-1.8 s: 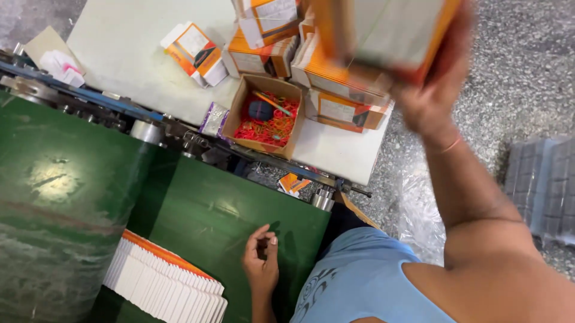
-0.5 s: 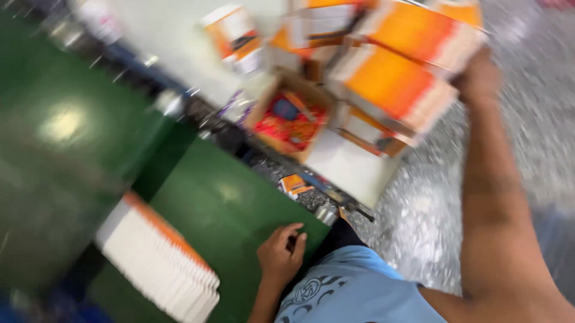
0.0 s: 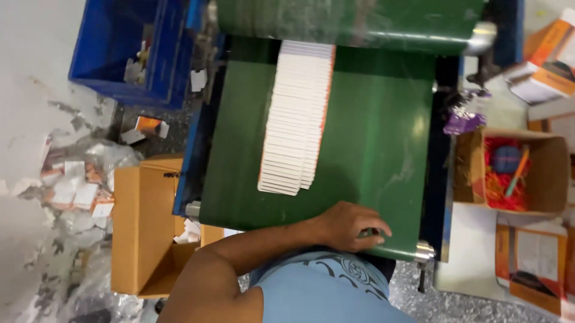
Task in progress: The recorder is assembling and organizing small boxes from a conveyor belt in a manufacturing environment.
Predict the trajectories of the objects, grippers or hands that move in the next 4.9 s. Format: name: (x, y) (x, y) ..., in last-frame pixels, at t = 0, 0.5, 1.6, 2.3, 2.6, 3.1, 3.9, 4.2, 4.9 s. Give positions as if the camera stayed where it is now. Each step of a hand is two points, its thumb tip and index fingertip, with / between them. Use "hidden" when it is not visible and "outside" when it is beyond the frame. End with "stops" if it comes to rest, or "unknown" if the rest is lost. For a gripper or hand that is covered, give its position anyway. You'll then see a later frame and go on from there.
bundle of orange and white flat cartons: (296, 117) (242, 145) (251, 101) (250, 103) (251, 107) stops
left hand: (377, 243)/(384, 235) (230, 182)/(215, 161) (241, 99)/(227, 80) (241, 108)/(226, 87) (239, 110)/(227, 89) (240, 114)/(227, 92) (242, 120)/(228, 98) (242, 122)/(228, 99) (240, 129)/(229, 106)

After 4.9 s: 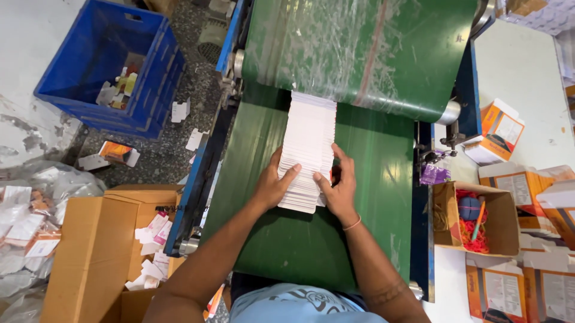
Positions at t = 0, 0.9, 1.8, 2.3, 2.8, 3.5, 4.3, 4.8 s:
bundle of orange and white flat cartons: (307, 153) (307, 154) (302, 147) (302, 164) (363, 181) (393, 152) (394, 154) (371, 214)
left hand: (299, 168)/(286, 144) (297, 174)/(284, 149) (292, 132)/(286, 116) (290, 166)/(279, 139) (344, 211)/(351, 162) (365, 198)/(379, 129) (371, 202)/(369, 148) (359, 213)/(359, 196)
right hand: (314, 173)/(334, 147) (313, 179)/(332, 153) (307, 126)/(312, 104) (307, 155)/(314, 130) (363, 207)/(408, 158) (382, 193)/(411, 146) (385, 152)/(433, 138) (391, 230)/(394, 197)

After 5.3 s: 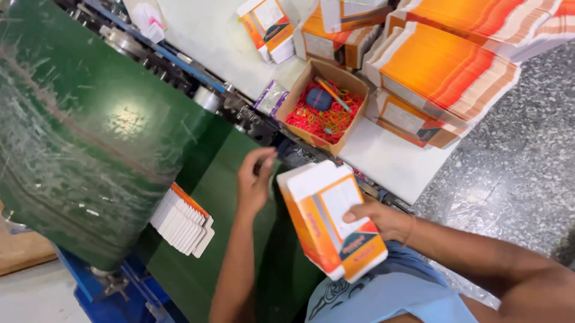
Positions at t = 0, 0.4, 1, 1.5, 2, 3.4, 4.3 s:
bundle of orange and white flat cartons: (332, 220) (356, 223) (324, 226) (279, 272) (271, 286) (251, 255) (248, 245)
left hand: (271, 158)/(273, 151) (324, 113)/(326, 110) (303, 226)/(301, 217) (170, 299)/(180, 279) (231, 304)/(236, 293) (245, 296)/(219, 269) (280, 276)/(271, 251)
right hand: (346, 217)/(327, 206) (374, 221)/(352, 211) (343, 223)/(320, 216) (300, 275)/(271, 248) (282, 291)/(260, 248) (257, 273)/(249, 229) (279, 287)/(268, 235)

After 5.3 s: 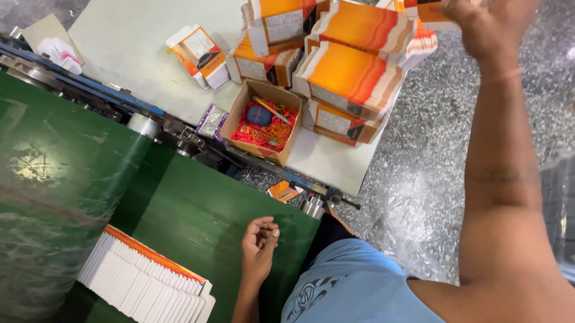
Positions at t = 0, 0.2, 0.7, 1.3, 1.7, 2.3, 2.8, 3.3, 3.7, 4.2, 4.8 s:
bundle of orange and white flat cartons: (431, 9) outside outside outside outside hidden hidden hidden hidden hidden hidden
bundle of orange and white flat cartons: (144, 280) (144, 280) (144, 280) (144, 280) (144, 280) (144, 280) (148, 305) (132, 284) stops
left hand: (275, 231)/(271, 219) (284, 227)/(279, 216) (301, 226)/(296, 217) (308, 230)/(303, 219) (307, 242)/(302, 228) outside outside (117, 303)/(99, 302) (117, 307)/(98, 305) (120, 308)/(100, 305) (122, 310)/(103, 306)
right hand: (452, 11)/outside outside (386, 17)/outside (389, 5)/outside (364, 25)/outside (203, 300)/(190, 271) outside/(140, 308) (114, 312)/(89, 286) (112, 317)/(85, 291) (115, 318)/(85, 295) (117, 321)/(89, 297)

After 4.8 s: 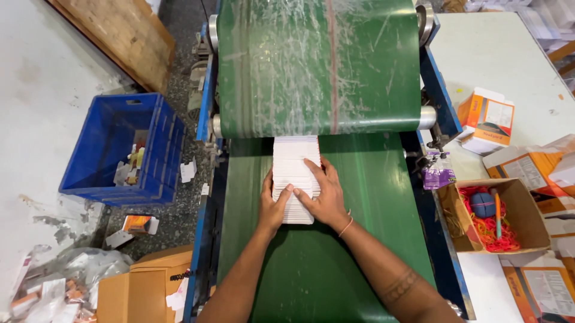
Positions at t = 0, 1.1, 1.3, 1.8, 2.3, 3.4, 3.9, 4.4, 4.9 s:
bundle of orange and white flat cartons: (296, 179) (294, 179) (295, 180) (296, 183) (296, 184) (299, 183) (312, 252) (373, 165) (379, 164)
left hand: (290, 186)/(276, 167) (289, 193)/(274, 174) (289, 193)/(274, 175) (289, 199)/(274, 179) (290, 204)/(273, 183) (289, 184)/(276, 167) (297, 280)/(290, 237) (367, 220)/(371, 157) (381, 214)/(383, 153)
right hand: (295, 191)/(307, 160) (293, 197)/(305, 166) (294, 199)/(305, 167) (294, 204)/(306, 172) (294, 208)/(306, 176) (288, 173)/(290, 149) (327, 272)/(331, 237) (396, 208)/(419, 152) (390, 207)/(405, 157)

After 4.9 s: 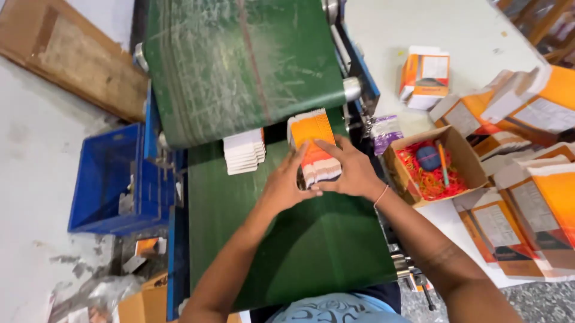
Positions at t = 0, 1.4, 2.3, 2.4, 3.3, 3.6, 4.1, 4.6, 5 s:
bundle of orange and white flat cartons: (314, 148) (385, 254) (392, 262) (388, 263) (376, 237) (334, 242) (324, 227) (300, 239) (269, 287)
left hand: (319, 195)/(303, 138) (368, 163)/(367, 156) (411, 156)/(415, 151) (418, 160)/(420, 156) (342, 219)/(345, 216) (316, 243)/(322, 233) (273, 242)/(287, 243) (167, 261)/(189, 225) (235, 312)/(260, 263)
right hand: (317, 187)/(319, 138) (405, 264)/(386, 243) (417, 278)/(396, 252) (414, 278)/(391, 254) (400, 254)/(377, 231) (357, 252)/(336, 250) (340, 252)/(331, 233) (324, 256)/(304, 237) (301, 294)/(287, 238)

